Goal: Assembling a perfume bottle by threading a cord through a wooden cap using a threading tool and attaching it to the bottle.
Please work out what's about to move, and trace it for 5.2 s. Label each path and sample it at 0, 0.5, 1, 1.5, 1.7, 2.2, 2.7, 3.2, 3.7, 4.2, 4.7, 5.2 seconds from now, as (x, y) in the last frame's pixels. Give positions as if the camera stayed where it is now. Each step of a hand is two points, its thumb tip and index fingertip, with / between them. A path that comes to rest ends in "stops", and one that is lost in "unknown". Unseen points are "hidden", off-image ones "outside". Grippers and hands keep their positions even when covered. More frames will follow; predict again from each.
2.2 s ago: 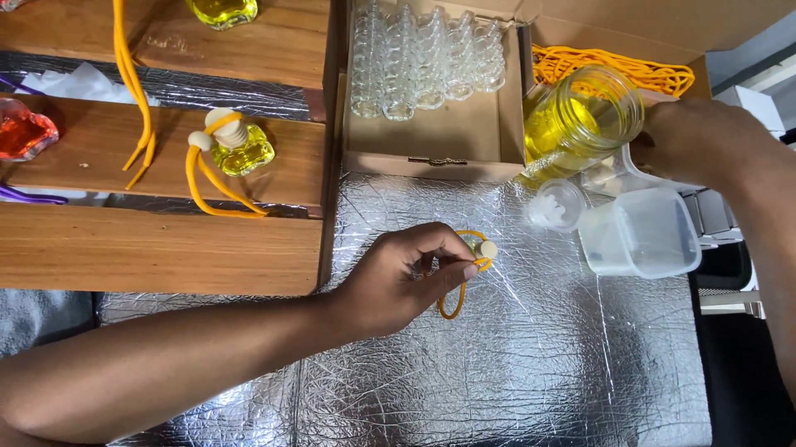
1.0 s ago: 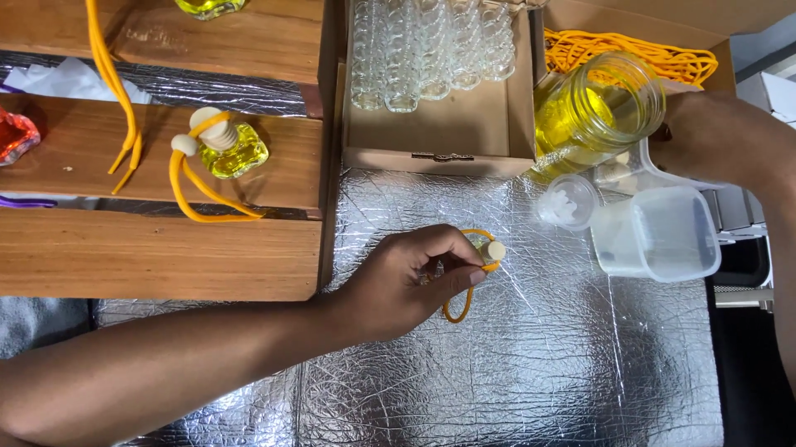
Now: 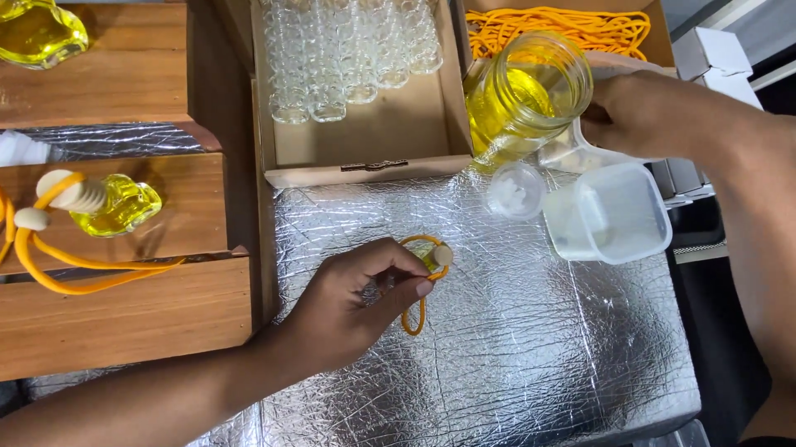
orange cord: (422, 302) (423, 303) (424, 305) (422, 309) (421, 313) (420, 319) (417, 317) (417, 316) (417, 315) (422, 311) (432, 316) (429, 321)
small wooden bead: hidden hidden hidden hidden hidden hidden hidden hidden hidden (471, 300) (455, 286) (453, 294)
left hand: (426, 289)/(422, 291) (428, 288)/(426, 291) (429, 290)/(427, 292) (428, 292)/(426, 294) (428, 294)/(426, 298) (423, 291)/(426, 297) (417, 293)/(421, 295) (422, 293)/(418, 297) (423, 292)/(423, 294) (426, 293)/(426, 292) (441, 301)/(444, 298) (440, 304)/(440, 302)
right hand: (581, 127)/(591, 132) (594, 128)/(575, 130) (590, 125)/(546, 117) (578, 137)/(561, 122) (573, 130)/(554, 107) (579, 128)/(564, 120) (605, 123)/(591, 123) (606, 115)/(583, 120) (602, 95)/(628, 95) (473, 329)/(470, 293) (458, 308)/(460, 284) (456, 314)/(455, 293)

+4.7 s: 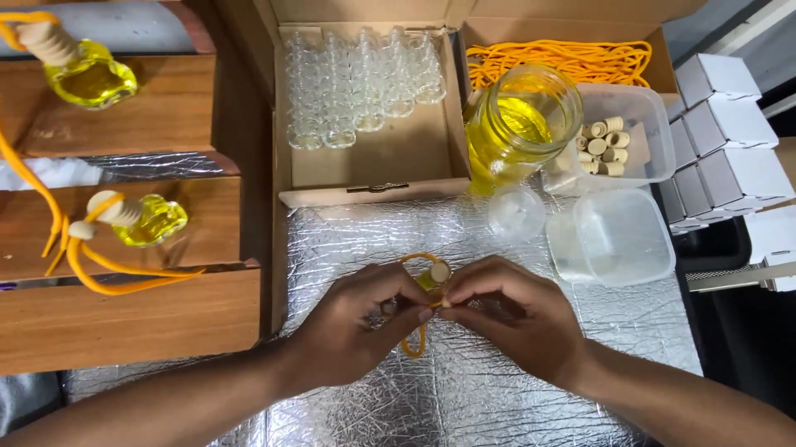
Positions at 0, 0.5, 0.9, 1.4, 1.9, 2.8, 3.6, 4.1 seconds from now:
orange cord: (422, 330) (419, 335) (416, 340) (417, 342) (418, 350) (451, 328) (519, 318) (504, 335)
small wooden bead: (445, 302) (442, 310) (433, 313) (432, 320) (432, 323) hidden (435, 306) (430, 291)
left hand: (431, 316)/(433, 313) (430, 319)/(430, 317) (427, 321)/(423, 322) (430, 324)/(424, 326) (434, 333)/(435, 309) (437, 338)/(428, 332) (436, 317)/(434, 308) (428, 302)/(423, 298)
right hand: (448, 324)/(449, 301) (445, 330)/(444, 309) (439, 333)/(436, 313) (445, 328)/(437, 313) (449, 325)/(440, 313) (489, 315)/(475, 323) (620, 326)/(633, 330) (634, 380)/(619, 373)

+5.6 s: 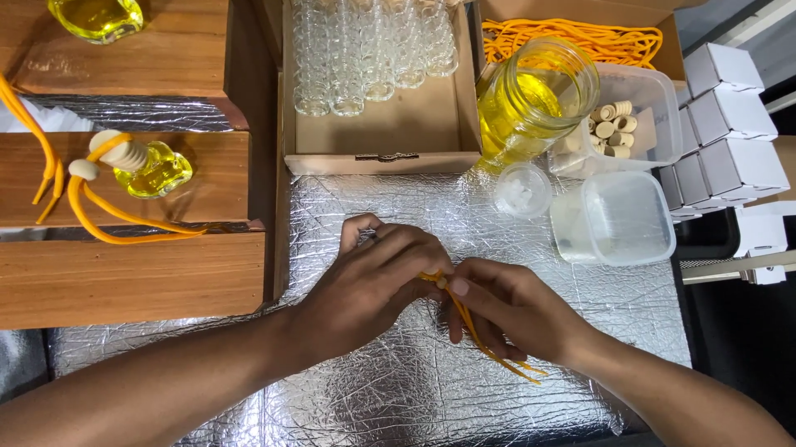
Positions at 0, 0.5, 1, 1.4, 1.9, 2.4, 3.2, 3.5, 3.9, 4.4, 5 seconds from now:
orange cord: (474, 333) (480, 350) (471, 339) (464, 334) (490, 319) (479, 329) (516, 341) (524, 346) (523, 348) (522, 344) (514, 353)
left hand: (442, 287)/(446, 275) (421, 271)/(445, 281) (446, 294)/(455, 284) (449, 295)/(454, 282) (438, 290)/(445, 284) (433, 274)/(439, 250) (390, 282)/(442, 264) (391, 283)/(438, 268) (426, 279)/(436, 267) (435, 276)/(430, 262) (431, 272)/(430, 260)
right hand: (452, 284)/(450, 311) (459, 283)/(446, 306) (456, 304)/(454, 311) (457, 299)/(449, 303) (472, 282)/(465, 293) (469, 276)/(456, 287) (464, 272)/(462, 295) (456, 275)/(459, 293) stops

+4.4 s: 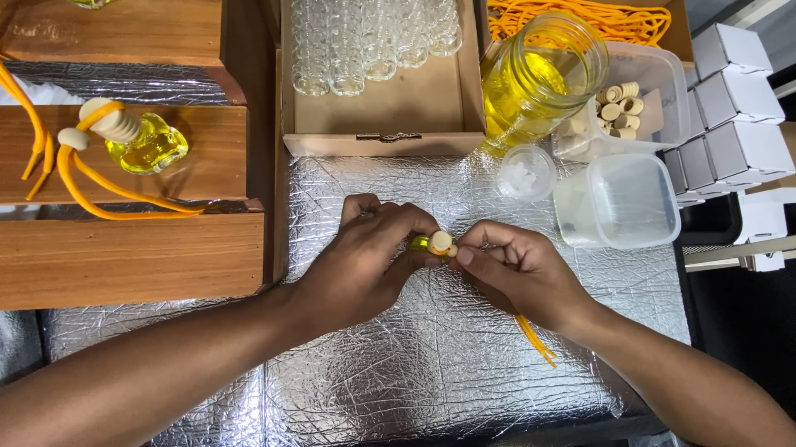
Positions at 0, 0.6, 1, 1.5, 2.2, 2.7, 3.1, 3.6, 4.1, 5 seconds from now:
small yellow perfume bottle with wooden cap: (432, 243) (432, 242) (452, 285) (457, 238) (448, 256) (446, 254) (463, 218) (455, 219) (437, 215) (431, 202)
orange cord: (525, 325) (516, 334) (494, 338) (397, 300) (395, 260) (390, 257) (409, 210) (367, 196) (359, 188) (346, 189)
small wooden bead: (453, 251) (451, 250) (458, 304) (439, 230) (435, 254) (434, 254) (458, 208) (444, 212) (428, 202) (422, 190)
left hand: (437, 257)/(433, 243) (434, 253)/(432, 241) (439, 279)/(460, 266) (435, 253)/(437, 249) (436, 266)/(426, 275) (432, 262)/(426, 275) (390, 219)/(420, 194) (422, 282)/(434, 275) (443, 299)/(419, 215) (428, 294)/(425, 251)
right hand: (458, 254)/(455, 267) (458, 253)/(459, 270) (461, 284)/(431, 250) (460, 259)/(459, 242) (441, 273)/(443, 245) (444, 263)/(444, 233) (469, 237)/(474, 214) (463, 242)/(464, 211) (456, 246)/(453, 214) (452, 243)/(444, 217)

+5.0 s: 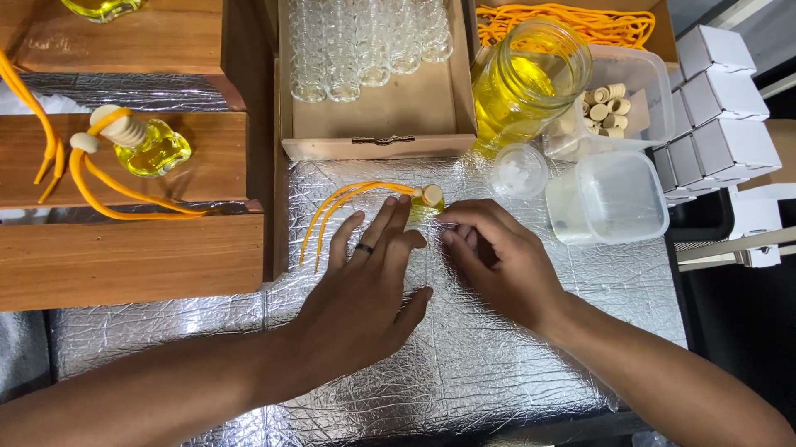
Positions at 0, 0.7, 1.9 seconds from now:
small yellow perfume bottle with wooden cap: (427, 202) (425, 189) (423, 174)
small wooden bead: (418, 191) (414, 180) (411, 168)
left hand: (426, 292)/(422, 250) (437, 273)/(406, 191) (436, 265)/(403, 184)
right hand: (447, 242)/(440, 217) (445, 235)/(441, 182) (437, 236)/(438, 169)

